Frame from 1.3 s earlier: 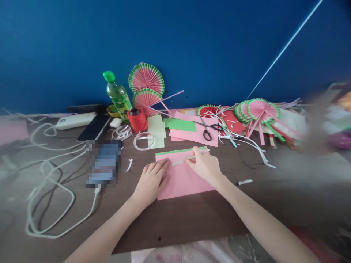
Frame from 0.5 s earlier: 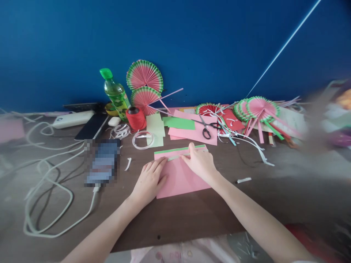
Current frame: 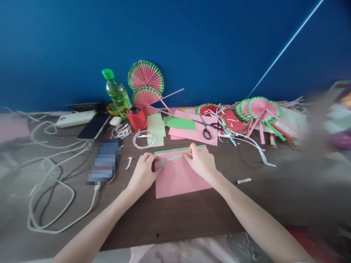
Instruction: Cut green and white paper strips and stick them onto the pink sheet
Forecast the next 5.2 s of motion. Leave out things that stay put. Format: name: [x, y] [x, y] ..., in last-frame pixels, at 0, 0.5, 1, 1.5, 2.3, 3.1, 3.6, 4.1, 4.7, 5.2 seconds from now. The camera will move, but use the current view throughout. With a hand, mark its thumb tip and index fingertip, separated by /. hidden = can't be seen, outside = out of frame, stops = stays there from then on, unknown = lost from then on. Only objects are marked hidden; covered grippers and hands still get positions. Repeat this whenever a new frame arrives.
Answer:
right hand: [186, 155]/[191, 152] [186, 154]/[191, 152] [186, 155]/[191, 152] [185, 156]/[192, 152] [192, 149]/[193, 152] [172, 157]/[174, 159] stops

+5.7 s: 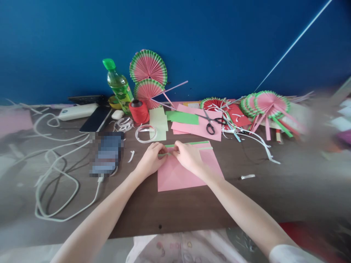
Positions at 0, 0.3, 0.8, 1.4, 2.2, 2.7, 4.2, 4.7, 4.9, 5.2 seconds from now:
left hand: [163, 156]/[165, 155] [164, 156]/[165, 154] [162, 155]/[165, 154] [157, 144]/[160, 144] [163, 150]/[163, 154] [164, 150]/[161, 155] [165, 152]/[163, 156] stops
right hand: [174, 152]/[175, 152] [174, 152]/[176, 152] [174, 151]/[176, 152] [175, 141]/[176, 147] [177, 145]/[178, 143] [178, 147]/[178, 149] [181, 148]/[180, 151] [176, 151]/[178, 152] stops

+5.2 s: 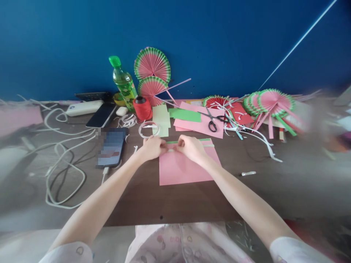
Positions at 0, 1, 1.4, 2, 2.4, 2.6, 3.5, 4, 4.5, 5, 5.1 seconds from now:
left hand: [167, 149]/[165, 151] [164, 148]/[165, 150] [165, 149]/[167, 149] [166, 147]/[165, 149] [163, 146]/[159, 149] [162, 141]/[160, 144] [163, 148]/[163, 152] [164, 147]/[166, 151] [167, 148]/[169, 149] stops
right hand: [175, 148]/[179, 148] [180, 142]/[178, 143] [174, 147]/[172, 149] [174, 146]/[172, 149] [176, 147]/[173, 150] [177, 145]/[175, 149] [181, 145]/[179, 147] [179, 147]/[176, 150] [175, 147]/[172, 148] stops

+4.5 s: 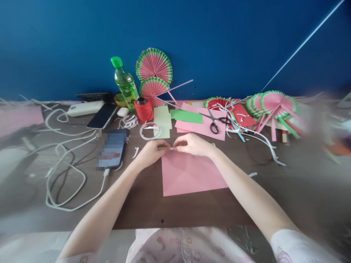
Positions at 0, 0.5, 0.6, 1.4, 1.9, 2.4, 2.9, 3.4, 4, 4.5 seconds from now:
pale green paper strip: [186, 147] [185, 146] [185, 146] [182, 140] [182, 143] [183, 147] [183, 150] [178, 148] stops
white tape roll: [150, 131] [150, 131] [150, 131] [150, 131] [150, 131] [150, 131] [150, 131] [151, 131] [165, 132] [174, 132]
left hand: [169, 150]/[170, 151] [170, 148]/[170, 150] [170, 147]/[170, 150] [170, 142]/[172, 140] [169, 143]/[172, 142] [167, 145]/[167, 149] [162, 152]/[157, 157] [152, 139]/[152, 137] [167, 134]/[165, 133] [180, 133]/[178, 132]
right hand: [177, 149]/[174, 150] [176, 147]/[176, 149] [176, 147]/[177, 149] [178, 140]/[171, 140] [179, 143]/[177, 145] [182, 145]/[180, 147] [190, 150]/[189, 151] [192, 147]/[189, 145] [189, 128]/[185, 129] [188, 123]/[187, 124]

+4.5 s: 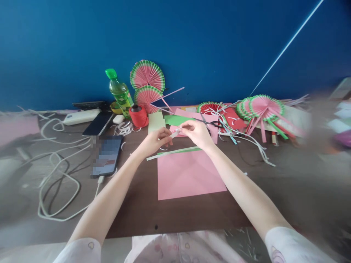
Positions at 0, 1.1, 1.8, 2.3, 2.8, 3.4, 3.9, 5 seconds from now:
white tape roll: [166, 137] [168, 136] [171, 134] [159, 130] [142, 134] [139, 135] stops
short piece of white tape: hidden hidden [178, 131] [185, 131] [190, 142] [176, 147] [175, 147] [178, 150]
left hand: [172, 138]/[171, 137] [169, 135]/[171, 142] [166, 130]/[166, 135] [154, 129]/[156, 135] [152, 138]/[152, 138] [165, 148]/[166, 150] [168, 149]/[171, 151] [172, 151]/[170, 154]
right hand: [180, 128]/[179, 129] [178, 127]/[179, 128] [182, 132]/[184, 133] [190, 120]/[194, 124] [185, 136]/[187, 135] [176, 145]/[182, 142] [179, 141]/[182, 145] [184, 148]/[186, 152]

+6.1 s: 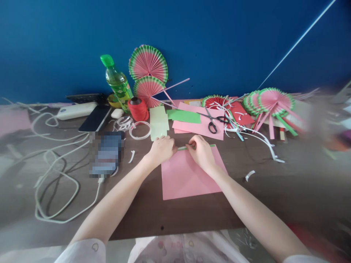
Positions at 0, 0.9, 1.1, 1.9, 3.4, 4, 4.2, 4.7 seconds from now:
white tape roll: [140, 131] [140, 131] [140, 131] [157, 117] [163, 128] [164, 128] [165, 128] [165, 124]
left hand: [176, 148]/[172, 149] [160, 141]/[160, 142] [148, 133]/[152, 134] [157, 122]/[153, 123] [173, 132]/[172, 127] [174, 130]/[172, 125] [172, 126]/[170, 127] [169, 125]/[167, 128]
right hand: [189, 145]/[191, 147] [193, 145]/[191, 147] [193, 145]/[190, 147] [171, 124]/[165, 114] [170, 124]/[171, 125] stops

